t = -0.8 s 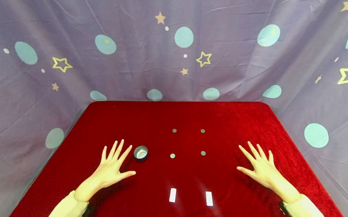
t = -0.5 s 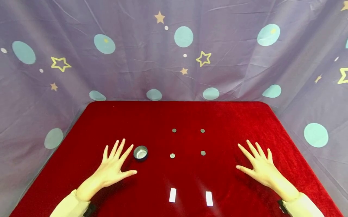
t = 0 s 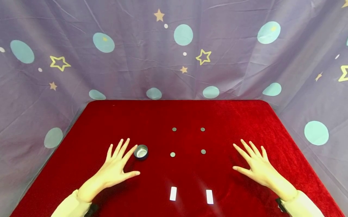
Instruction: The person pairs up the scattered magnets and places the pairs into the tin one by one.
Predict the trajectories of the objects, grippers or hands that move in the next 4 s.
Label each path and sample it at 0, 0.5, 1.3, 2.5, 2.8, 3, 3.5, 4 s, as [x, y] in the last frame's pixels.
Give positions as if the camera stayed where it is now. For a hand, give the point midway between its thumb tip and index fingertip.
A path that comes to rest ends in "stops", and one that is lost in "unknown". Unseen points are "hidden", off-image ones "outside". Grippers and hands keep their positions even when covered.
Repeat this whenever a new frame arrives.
right hand: [229, 156] [223, 160] [212, 170] [205, 190] [203, 194] [204, 196] stops

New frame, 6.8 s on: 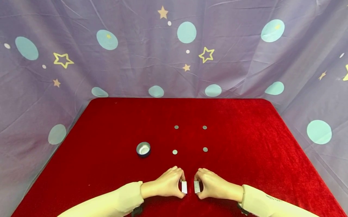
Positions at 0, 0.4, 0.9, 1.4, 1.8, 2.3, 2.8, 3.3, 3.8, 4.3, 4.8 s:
rectangular silver magnet: [184, 187] [186, 187] [186, 188] [187, 188] [186, 188] [185, 189] [184, 189] [182, 186] [180, 175] [173, 162] [164, 154]
rectangular silver magnet: [197, 187] [194, 187] [192, 188] [192, 188] [192, 188] [191, 188] [190, 188] [188, 185] [185, 174] [179, 161] [169, 154]
left hand: [180, 189] [182, 189] [182, 190] [181, 189] [173, 176] [157, 159] [145, 152] [139, 147] stops
right hand: [193, 188] [191, 189] [189, 190] [189, 190] [188, 189] [188, 188] [185, 186] [183, 181] [180, 171] [174, 159] [165, 152]

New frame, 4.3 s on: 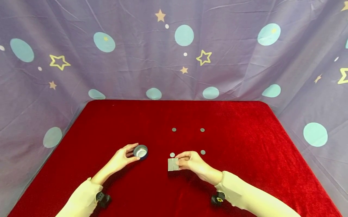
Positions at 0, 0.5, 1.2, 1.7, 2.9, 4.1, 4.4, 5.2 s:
rectangular silver magnet: [171, 165] [162, 157] [150, 151] [143, 150] [138, 151] stops
rectangular silver magnet: [176, 164] [167, 157] [154, 151] [148, 150] [143, 151] stops
right hand: [172, 161] [163, 155] [150, 149] [145, 147] [140, 148] [140, 147] [141, 148] [148, 149]

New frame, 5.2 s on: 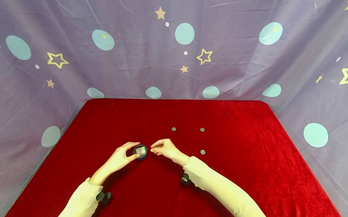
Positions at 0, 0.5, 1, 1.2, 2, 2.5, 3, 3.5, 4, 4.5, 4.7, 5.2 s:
left hand: [136, 149] [142, 147] [153, 148] [156, 149] [167, 153] [169, 154] [169, 155] [169, 156] [170, 156] [170, 156] [171, 156] [175, 156]
right hand: [147, 149] [160, 148] [174, 148] [180, 147] [198, 148] [201, 150] [201, 152] [200, 152] [200, 153] [200, 154] [200, 154] [197, 155]

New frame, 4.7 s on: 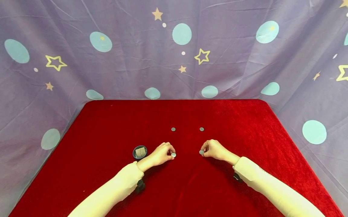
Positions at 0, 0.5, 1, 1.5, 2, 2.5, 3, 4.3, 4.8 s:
round silver disc magnet: [173, 155] [177, 155] [180, 155] [182, 155] [184, 155] stops
round silver disc magnet: [201, 153] [198, 153] [195, 154] [192, 155] [191, 155] stops
left hand: [171, 156] [174, 156] [177, 156] [179, 156] [181, 156] [182, 157] [182, 157] [154, 150] [139, 151]
right hand: [199, 154] [196, 155] [193, 156] [190, 156] [188, 157] [187, 157] [187, 157] [182, 157] [181, 157]

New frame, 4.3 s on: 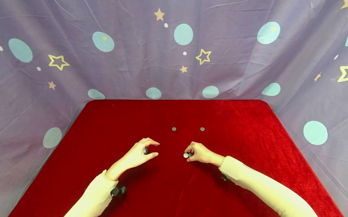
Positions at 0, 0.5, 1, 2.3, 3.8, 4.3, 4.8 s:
round silver disc magnet: [186, 156] [186, 155] [185, 156] [185, 156] [166, 152] [158, 151] [151, 152]
round silver disc magnet: [190, 155] [189, 154] [189, 155] [188, 155] [167, 152] [159, 152] [152, 152]
left hand: [155, 149] [141, 150] [135, 151] stops
right hand: [182, 157] [182, 157] [182, 157] [183, 157] [163, 153] [154, 152] [147, 153]

